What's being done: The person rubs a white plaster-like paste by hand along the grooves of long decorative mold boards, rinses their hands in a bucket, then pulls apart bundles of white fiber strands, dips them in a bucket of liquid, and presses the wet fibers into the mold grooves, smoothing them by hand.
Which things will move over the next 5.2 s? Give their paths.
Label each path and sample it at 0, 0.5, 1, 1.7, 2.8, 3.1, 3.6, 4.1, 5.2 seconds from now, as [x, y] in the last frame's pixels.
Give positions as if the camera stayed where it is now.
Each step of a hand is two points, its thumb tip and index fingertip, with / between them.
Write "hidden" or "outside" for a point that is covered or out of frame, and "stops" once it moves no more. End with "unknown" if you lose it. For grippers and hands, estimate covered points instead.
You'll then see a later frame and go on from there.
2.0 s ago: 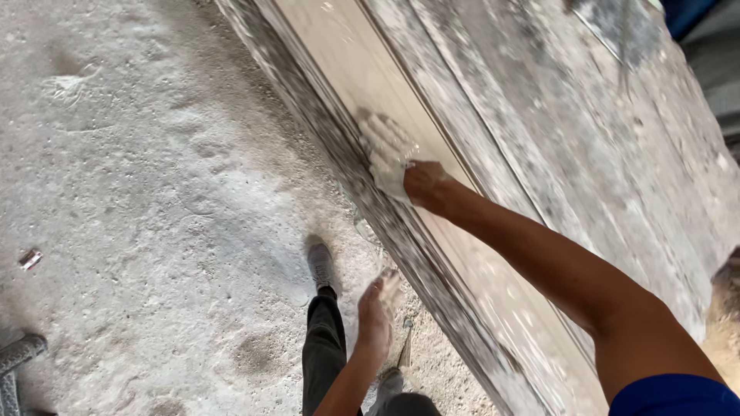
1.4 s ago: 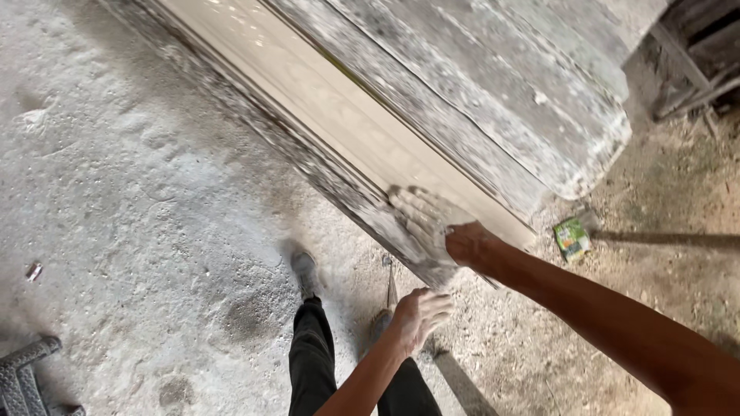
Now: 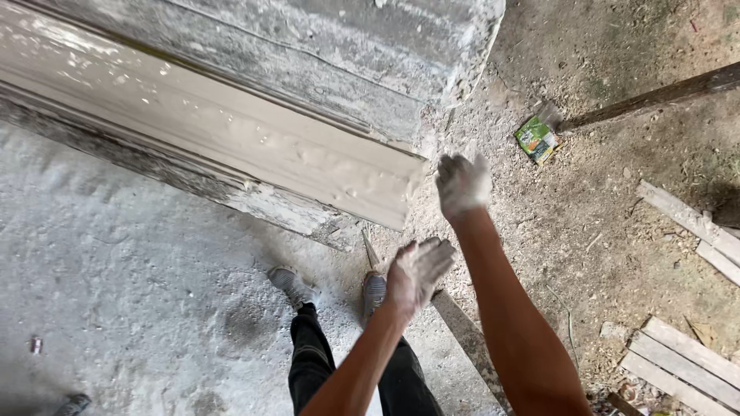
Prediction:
left hand: [413, 236]/[437, 237] [406, 232]/[414, 247] [201, 143]/[255, 136] outside outside outside outside outside outside
right hand: [480, 148]/[448, 147] [414, 181]/[425, 120] [237, 226]/[239, 200] outside outside outside outside outside outside

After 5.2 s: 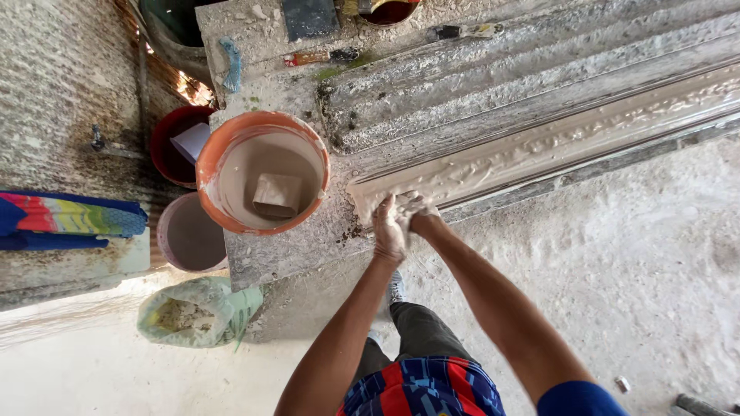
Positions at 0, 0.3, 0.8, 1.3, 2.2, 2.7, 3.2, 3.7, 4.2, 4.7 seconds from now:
left hand: [388, 189]/[408, 192] [375, 178]/[397, 167] [346, 218]/[321, 206] [254, 348]/[226, 341] [182, 309]/[183, 303] [228, 244]/[234, 242] [247, 245]/[252, 246] [238, 255]/[241, 256] [241, 259]/[242, 261] [243, 247]/[243, 249]
right hand: [407, 183]/[388, 186] [423, 180]/[399, 172] [392, 190]/[380, 199] [575, 117]/[566, 138] [203, 264]/[205, 268] [224, 246]/[226, 251] [242, 251]/[240, 255] [229, 263]/[231, 266] [226, 254]/[230, 258] [240, 244]/[243, 249]

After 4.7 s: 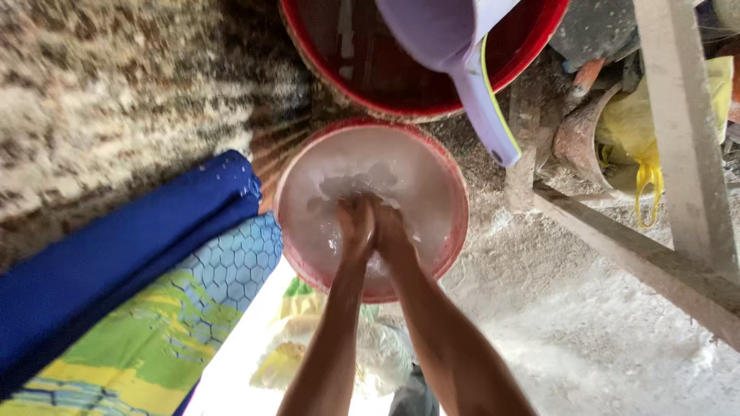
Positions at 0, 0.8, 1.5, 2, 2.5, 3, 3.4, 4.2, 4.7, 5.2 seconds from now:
left hand: [367, 200]/[362, 198] [458, 247]/[397, 224] [376, 204]/[356, 194] [366, 234]/[367, 205] [360, 248]/[358, 241] [338, 306]/[323, 308] outside unknown
right hand: [366, 196]/[365, 201] [396, 189]/[378, 197] [379, 222]/[354, 228] [335, 237]/[356, 224] [394, 182]/[372, 190] [348, 378]/[300, 360] outside/[309, 355] unknown

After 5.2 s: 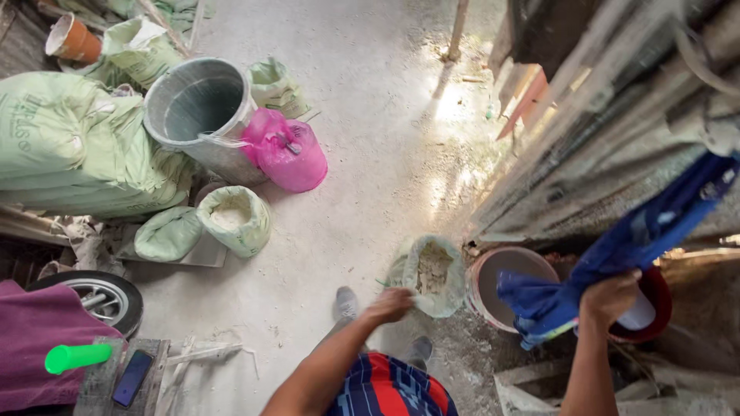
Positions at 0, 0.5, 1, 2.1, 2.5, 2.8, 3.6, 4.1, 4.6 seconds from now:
blue cloth with multicolored print: [619, 248] [520, 263] [620, 260] stops
bundle of white fiber strands: hidden hidden [229, 137] [229, 137] [229, 141] [212, 115] [165, 56] [142, 54] [44, 39]
left hand: [413, 306]/[415, 305] [270, 289]/[272, 292] [203, 222]/[210, 223] [209, 183]/[204, 181] [205, 172]/[199, 171] [197, 120]/[192, 115] [196, 82]/[165, 56] [159, 61]/[158, 60] [68, 63]/[63, 58]
right hand: [638, 271]/[622, 269] [565, 233]/[578, 240] [313, 185]/[322, 181] [242, 172]/[248, 151] [247, 153]/[241, 140] [230, 129]/[229, 123] [177, 70]/[182, 70] [177, 96]/[169, 77] [199, 106]/[198, 89]

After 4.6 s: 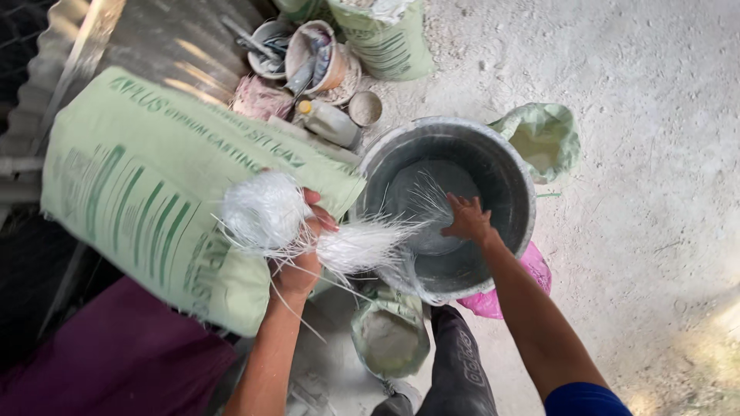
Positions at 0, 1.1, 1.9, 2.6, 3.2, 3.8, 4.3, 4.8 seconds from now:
bundle of white fiber strands: [306, 229] outside outside outside outside outside outside outside
left hand: [317, 224]/[312, 206] outside outside outside outside outside outside outside
right hand: [439, 236]/[447, 188] outside outside outside outside outside outside outside

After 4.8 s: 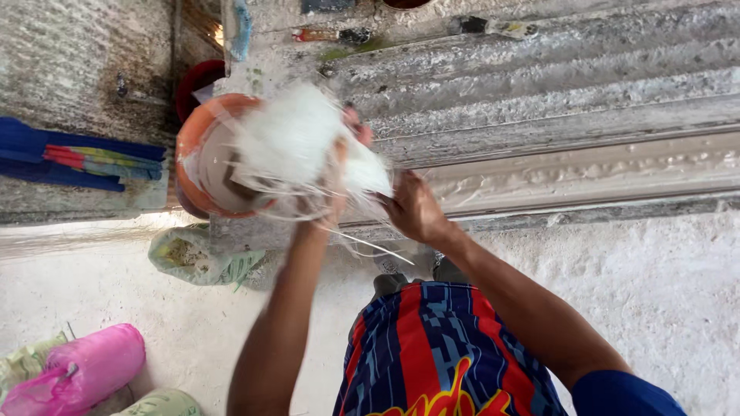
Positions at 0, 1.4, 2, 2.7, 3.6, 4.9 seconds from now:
bundle of white fiber strands: [312, 148] [266, 101] [325, 68] [383, 77] [471, 55] outside
left hand: [310, 129]/[316, 103] [310, 94]/[291, 55] [359, 62]/[353, 28] [415, 69]/[409, 23] [507, 43]/[509, 16] outside
right hand: [381, 187]/[384, 180] [469, 186]/[484, 176] [506, 190]/[514, 188] [552, 160]/[575, 145] [537, 161]/[540, 160] [615, 156]/[616, 161]

